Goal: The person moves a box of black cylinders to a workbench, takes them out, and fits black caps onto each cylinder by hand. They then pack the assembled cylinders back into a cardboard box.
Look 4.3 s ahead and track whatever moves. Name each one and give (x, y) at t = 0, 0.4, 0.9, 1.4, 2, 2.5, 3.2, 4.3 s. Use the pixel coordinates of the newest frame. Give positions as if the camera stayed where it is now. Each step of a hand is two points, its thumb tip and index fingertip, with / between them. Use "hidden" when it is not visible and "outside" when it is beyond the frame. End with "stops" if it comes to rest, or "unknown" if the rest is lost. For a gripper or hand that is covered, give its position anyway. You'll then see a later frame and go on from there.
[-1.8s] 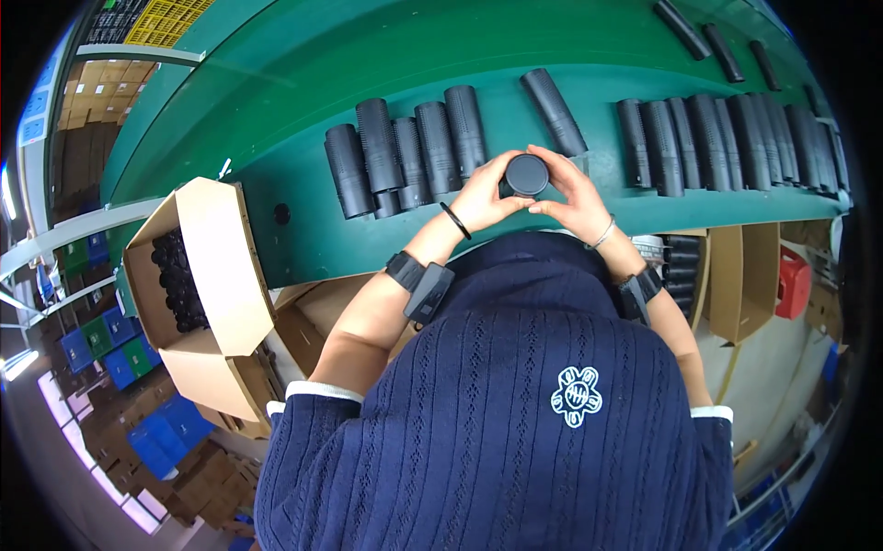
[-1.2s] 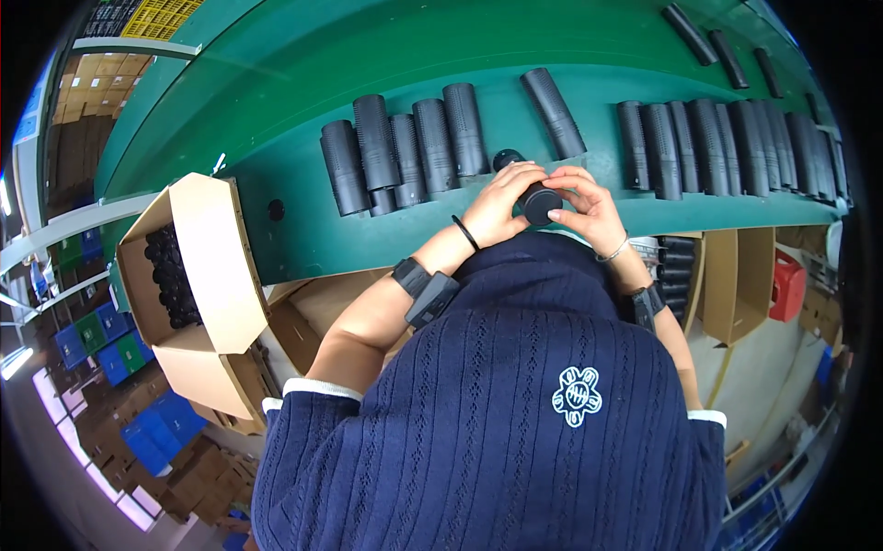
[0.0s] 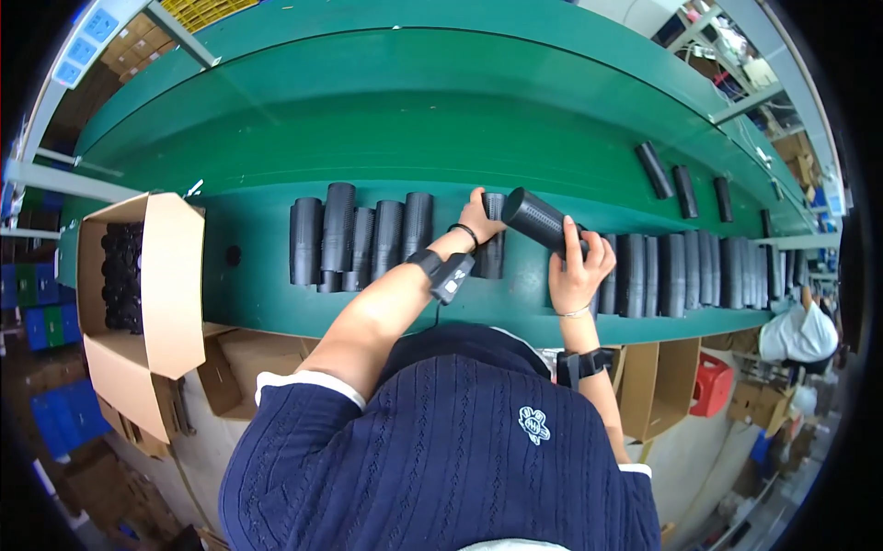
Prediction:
black cylinder: (544, 225) (527, 208) (531, 193) (534, 194) (621, 166) stops
black cylinder: (490, 237) (456, 247) (464, 249) (471, 250) (482, 251) (485, 261) (456, 248) (589, 154)
black cylinder: (417, 226) (417, 226) (417, 226) (417, 226) (417, 226) (417, 226) (417, 226) (465, 252)
left hand: (501, 224)/(479, 182) (465, 259)/(465, 212) (471, 277)/(471, 232) (476, 278)/(476, 236) (488, 278)/(487, 236) (494, 283)/(491, 247) (433, 237)/(445, 225) (476, 280)/(472, 237)
right hand: (567, 255)/(567, 221) (537, 239)/(552, 197) (516, 200)/(537, 169) (518, 205)/(538, 173) (561, 179)/(559, 170) (494, 268)/(502, 254) (473, 285)/(473, 240) (478, 254)/(489, 251)

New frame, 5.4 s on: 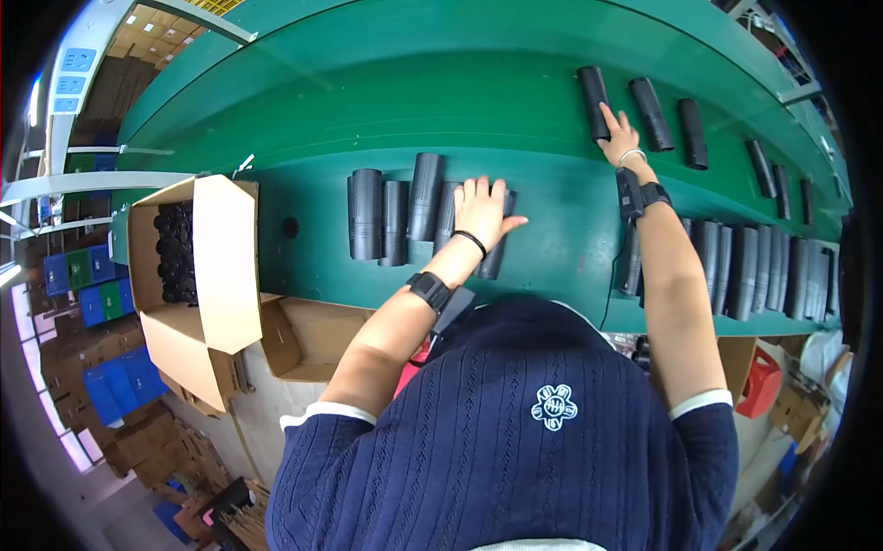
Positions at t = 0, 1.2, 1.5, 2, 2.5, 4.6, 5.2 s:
black cylinder: (595, 103) (595, 132) stops
black cylinder: (495, 237) (503, 262) (537, 173) (523, 128) stops
black cylinder: (447, 218) (447, 218) (448, 229) (481, 228) (475, 259) (450, 121) (450, 121)
black cylinder: (425, 197) (425, 197) (425, 197) (425, 197) (425, 197) (437, 250) (430, 253)
left hand: (517, 217)/(498, 191) (498, 208)/(509, 195) (473, 208)/(447, 169) (504, 250)/(494, 205) (505, 261)/(500, 226) (474, 257)/(461, 218) (433, 229)/(439, 213)
right hand: (606, 140)/(605, 103) (523, 273)/(529, 211) (541, 187)/(570, 156) (517, 199)/(509, 195) (519, 247)/(512, 219) (476, 220)/(475, 215) (481, 273)/(474, 221)

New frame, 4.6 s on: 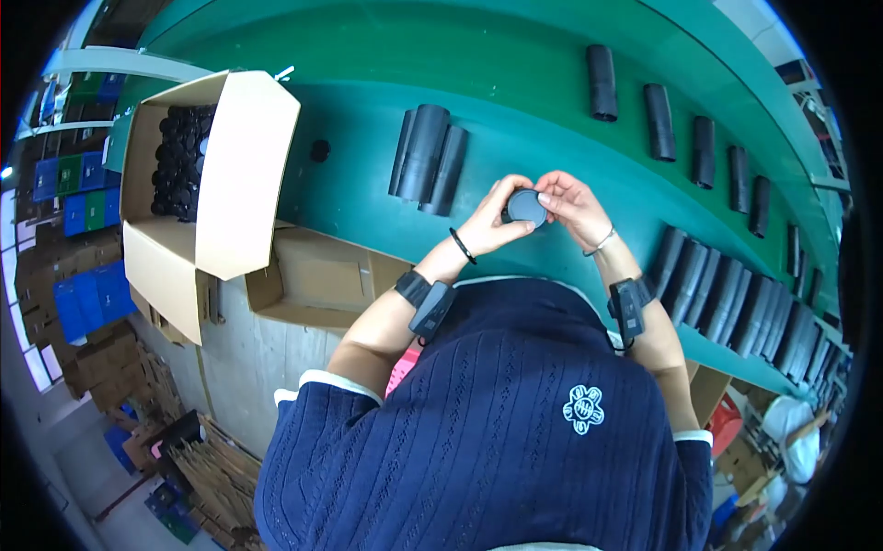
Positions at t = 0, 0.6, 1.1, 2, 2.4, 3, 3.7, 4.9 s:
black cylinder: (524, 208) (519, 206) (563, 83) (580, 72) stops
black cylinder: (424, 153) (424, 153) (446, 159) (514, 186) (518, 183) (491, 174) (561, 68) (585, 77)
black cylinder: (402, 153) (402, 153) (402, 153) (402, 153) (402, 153) (402, 153) (417, 137) (428, 45)
left hand: (533, 226)/(528, 184) (509, 186)/(515, 172) (466, 167)/(455, 114) (528, 212)/(521, 165) (521, 186)/(521, 164) (451, 127)/(484, 131) (436, 163)/(428, 122) (455, 60)/(421, 44)
right hand: (546, 190)/(544, 185) (529, 245)/(532, 191) (566, 103)/(587, 88) (536, 179)/(527, 166) (532, 182)/(524, 162) (519, 202)/(515, 175) (564, 97)/(573, 75) (444, 175)/(494, 144)

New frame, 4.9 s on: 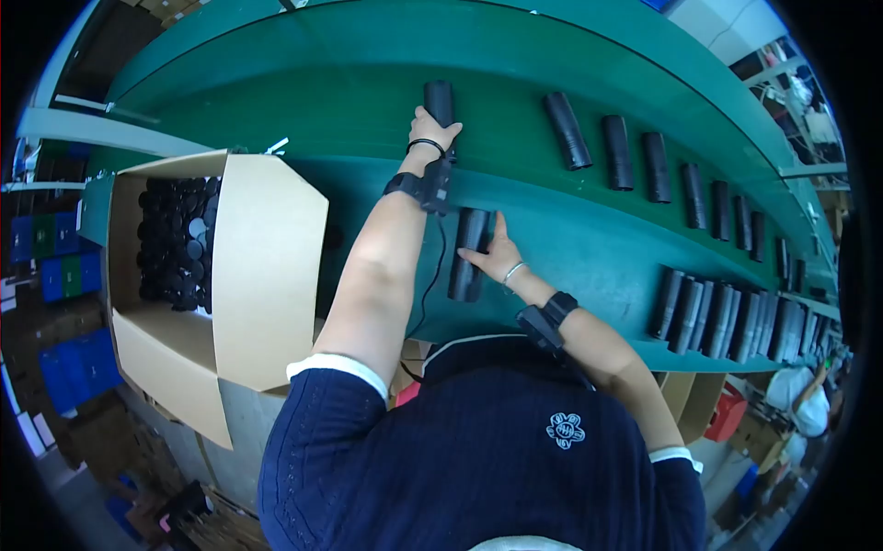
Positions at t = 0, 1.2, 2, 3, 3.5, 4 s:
black cylinder: (439, 113) (456, 126) (456, 126) hidden hidden hidden
black cylinder: (470, 255) (487, 214) (493, 115) (653, 322) hidden hidden
left hand: (463, 128)/(424, 108) (502, 224)/(483, 197) (487, 139)/(487, 111) (621, 389)/(621, 384) (643, 355)/(650, 344) (644, 353)/(650, 346)
right hand: (467, 253)/(509, 215) (552, 243)/(543, 216) (567, 410)/(565, 408) (548, 443)/(546, 441) (582, 444)/(581, 450) (608, 434)/(609, 442)

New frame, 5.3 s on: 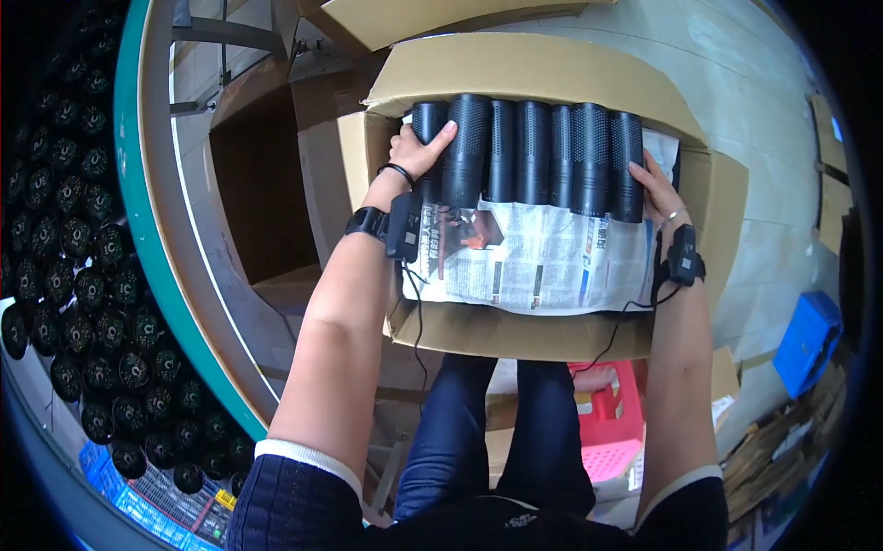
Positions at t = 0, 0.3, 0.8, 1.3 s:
left hand: (453, 129)/(406, 125) (455, 136)/(401, 117) (465, 130)/(447, 116) (441, 119)/(464, 133)
right hand: (630, 162)/(634, 145) (631, 166)/(631, 149) (612, 160)/(607, 155) (630, 158)/(600, 155)

